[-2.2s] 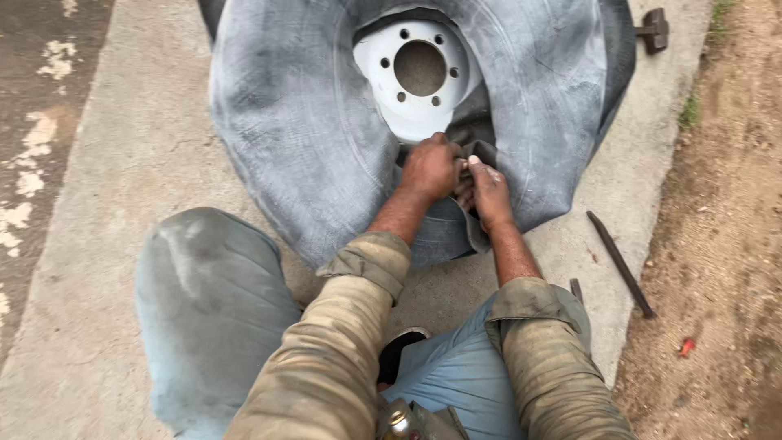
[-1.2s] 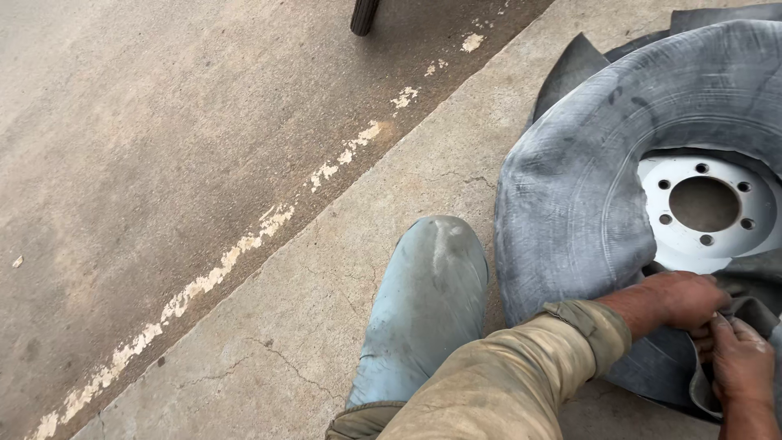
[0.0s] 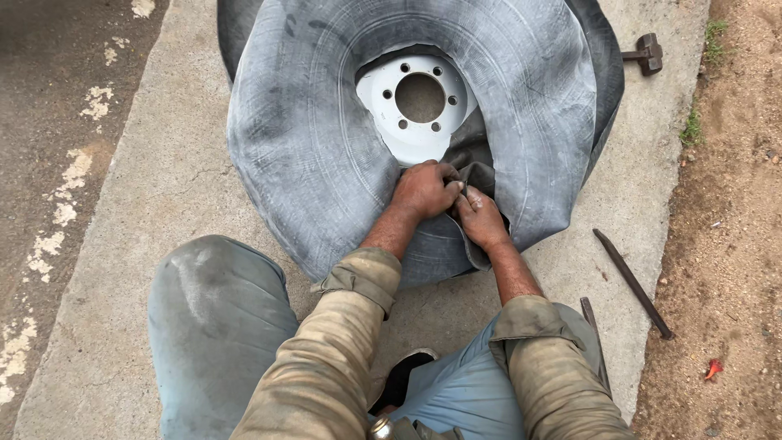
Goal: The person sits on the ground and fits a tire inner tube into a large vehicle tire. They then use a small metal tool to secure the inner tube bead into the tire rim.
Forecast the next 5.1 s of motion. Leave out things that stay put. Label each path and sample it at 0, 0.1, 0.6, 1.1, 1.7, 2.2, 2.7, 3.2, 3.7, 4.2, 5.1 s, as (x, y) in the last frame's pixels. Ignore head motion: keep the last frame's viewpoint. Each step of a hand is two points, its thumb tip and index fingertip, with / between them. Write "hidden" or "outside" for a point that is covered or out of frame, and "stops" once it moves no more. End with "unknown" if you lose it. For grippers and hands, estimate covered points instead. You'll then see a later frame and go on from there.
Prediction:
dark rubber flap: (473, 171) (470, 171) (489, 160) (491, 161) (486, 165) (490, 158) (492, 182) (461, 166) (457, 160) (453, 167) (436, 175)
large gray inner tube: (413, 112) (413, 116) (436, 124) (440, 124) (415, 124) (423, 123) (448, 130) (400, 114) (398, 122) stops
left hand: (457, 187)/(453, 179) (465, 186)/(458, 179) (477, 191)/(473, 181) (483, 185)/(473, 181) (487, 178)/(477, 178) (479, 190)/(477, 187) (471, 184)/(463, 182) (440, 173)/(436, 175) (440, 170)/(434, 165) (438, 159)/(437, 197) (438, 197)/(435, 210)
right hand: (459, 196)/(454, 199) (464, 196)/(458, 198) (485, 176)/(476, 190) (488, 184)/(479, 193) (483, 174)/(471, 189) (484, 175)/(476, 189) (481, 190)/(476, 198) (451, 185)/(443, 193) (453, 186)/(454, 181) (449, 190)/(451, 182) (446, 188)/(447, 190)

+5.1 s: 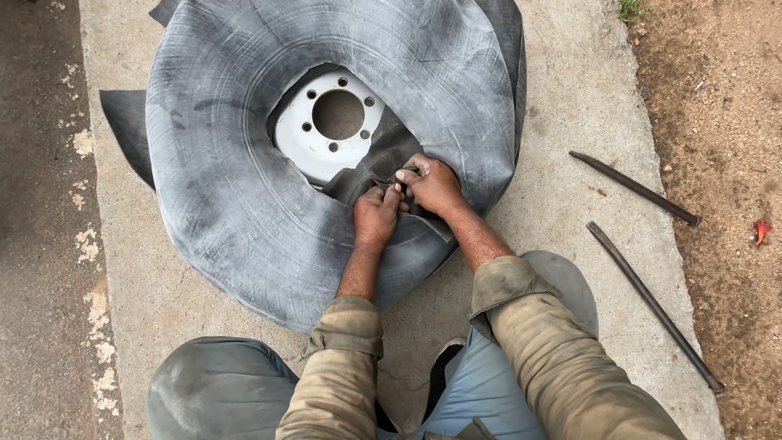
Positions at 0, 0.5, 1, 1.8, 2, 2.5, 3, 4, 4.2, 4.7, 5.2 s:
dark rubber flap: (386, 165) (383, 163) (388, 169) (385, 157) (393, 158) (436, 136) (437, 133) (446, 145) (445, 143) (425, 145) (416, 142)
large gray inner tube: (331, 137) (329, 137) (333, 140) (328, 138) (340, 136) (378, 125) (365, 129) (361, 134) (373, 135) (347, 140) (349, 129)
left hand: (397, 185)/(401, 198) (401, 191)/(396, 209) (398, 190)/(400, 205) (377, 182)/(377, 187) (383, 191)/(361, 174) (427, 174)/(417, 156) (444, 160)/(439, 154) (454, 165)/(449, 159) (447, 173)/(441, 162) (443, 166)/(440, 147) (415, 174)/(417, 165)
right hand: (400, 174)/(403, 175) (401, 173)/(407, 174) (403, 174)/(406, 175) (407, 182)/(396, 156) (412, 184)/(401, 161) (439, 176)/(450, 154) (431, 174)/(436, 159) (434, 166)/(434, 163) (448, 169)/(448, 164) (422, 176)/(426, 171) (432, 160)/(433, 163)

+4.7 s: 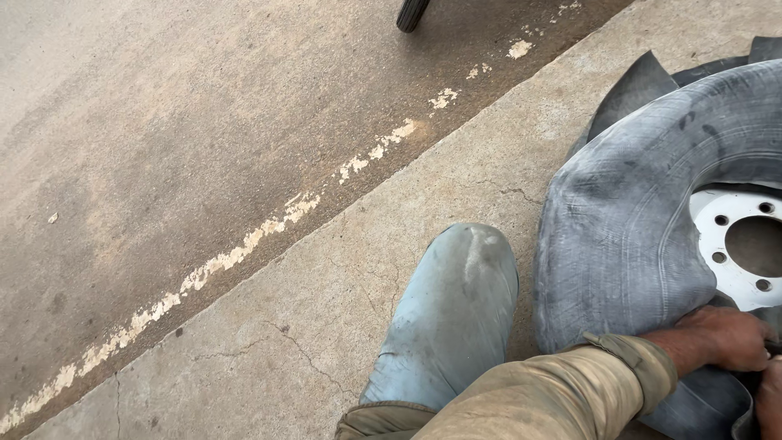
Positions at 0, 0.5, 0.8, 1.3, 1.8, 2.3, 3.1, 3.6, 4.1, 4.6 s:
dark rubber flap: (772, 330) (777, 320) (765, 304) (772, 305) (770, 305) (771, 305) (756, 307) (758, 315) stops
large gray inner tube: (699, 244) (725, 243) (714, 231) (716, 233) (711, 232) (716, 236) (719, 235) (726, 243) (723, 244) (730, 249)
left hand: (768, 363)/(779, 347) (737, 336)/(742, 332) (729, 325)/(733, 324) (735, 326)/(733, 322) (746, 325)/(728, 319) (739, 322)/(725, 314) (717, 310)/(709, 314) (726, 320)/(711, 320) (717, 325)/(704, 323) (726, 332)/(733, 324)
right hand: (730, 342)/(735, 343) (772, 348)/(765, 350) (767, 333)/(754, 329) (765, 330)/(752, 325) (751, 329)/(750, 324) (749, 331)/(750, 323) (739, 327)/(733, 322) (740, 332)/(739, 327) (735, 329)/(733, 335) (732, 338)/(710, 338)

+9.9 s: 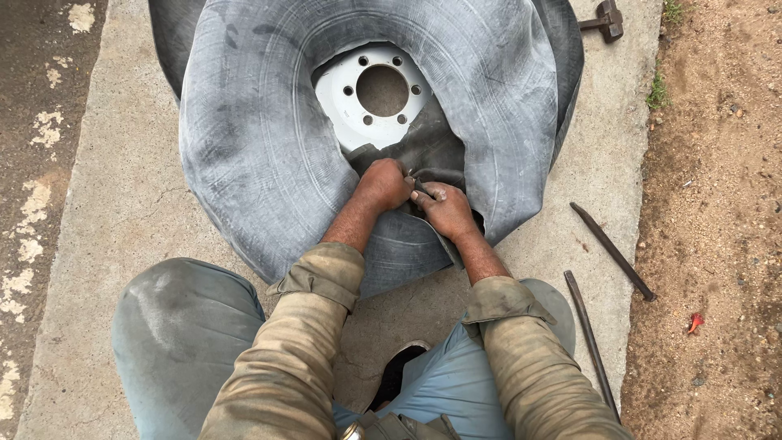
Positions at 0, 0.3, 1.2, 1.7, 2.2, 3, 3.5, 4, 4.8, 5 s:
dark rubber flap: (428, 155) (429, 156) (432, 155) (433, 157) (433, 155) (433, 154) (436, 154) (436, 154) (462, 156) (460, 151)
large gray inner tube: (370, 115) (373, 115) (374, 114) (373, 116) (372, 116) (372, 115) (374, 115) (384, 109) (425, 118) (421, 116)
left hand: (412, 183)/(403, 181) (410, 181)/(403, 176) (414, 183)/(410, 179) (412, 181)/(408, 178) (410, 177)/(409, 174) (412, 178)/(409, 175) (412, 178)/(410, 177) (422, 176)/(422, 171) (445, 179)/(444, 172) (444, 179)/(441, 175)
right hand: (413, 194)/(417, 192) (416, 191)/(416, 199) (420, 189)/(419, 196) (419, 192)/(420, 194) (418, 192)/(419, 199) (419, 191)/(424, 205) (422, 192)/(424, 200) (433, 191)/(434, 200) (446, 189)/(443, 196) (448, 187)/(449, 200)

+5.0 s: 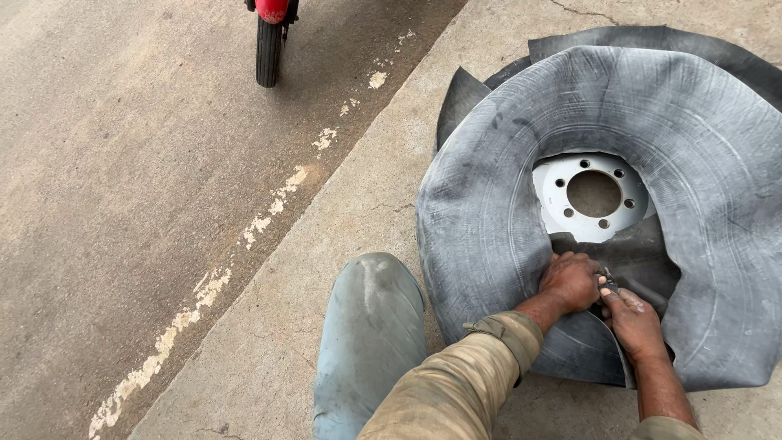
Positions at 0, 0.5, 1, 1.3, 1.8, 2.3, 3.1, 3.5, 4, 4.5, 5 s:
dark rubber flap: (629, 262) (597, 256) (598, 255) (600, 252) (600, 251) (601, 249) (603, 250) (604, 250) stops
large gray inner tube: (599, 215) (559, 202) (551, 199) stops
left hand: (602, 281)/(598, 277) (575, 271)/(571, 271) (572, 270)/(569, 270) (581, 271)/(570, 271) (587, 264)/(570, 267) (588, 267)/(569, 268) (569, 271)/(572, 261) (575, 266)/(572, 263) (576, 262)/(570, 264) (578, 263)/(574, 261) (573, 259)/(577, 261)
right hand: (602, 291)/(598, 304) (578, 290)/(575, 297) (572, 287)/(577, 300) (571, 287)/(571, 296) (576, 283)/(570, 296) (577, 288)/(571, 303) (579, 274)/(579, 286) (575, 274)/(579, 281) (579, 282)/(582, 292) (579, 281)/(584, 289) (564, 278)/(587, 284)

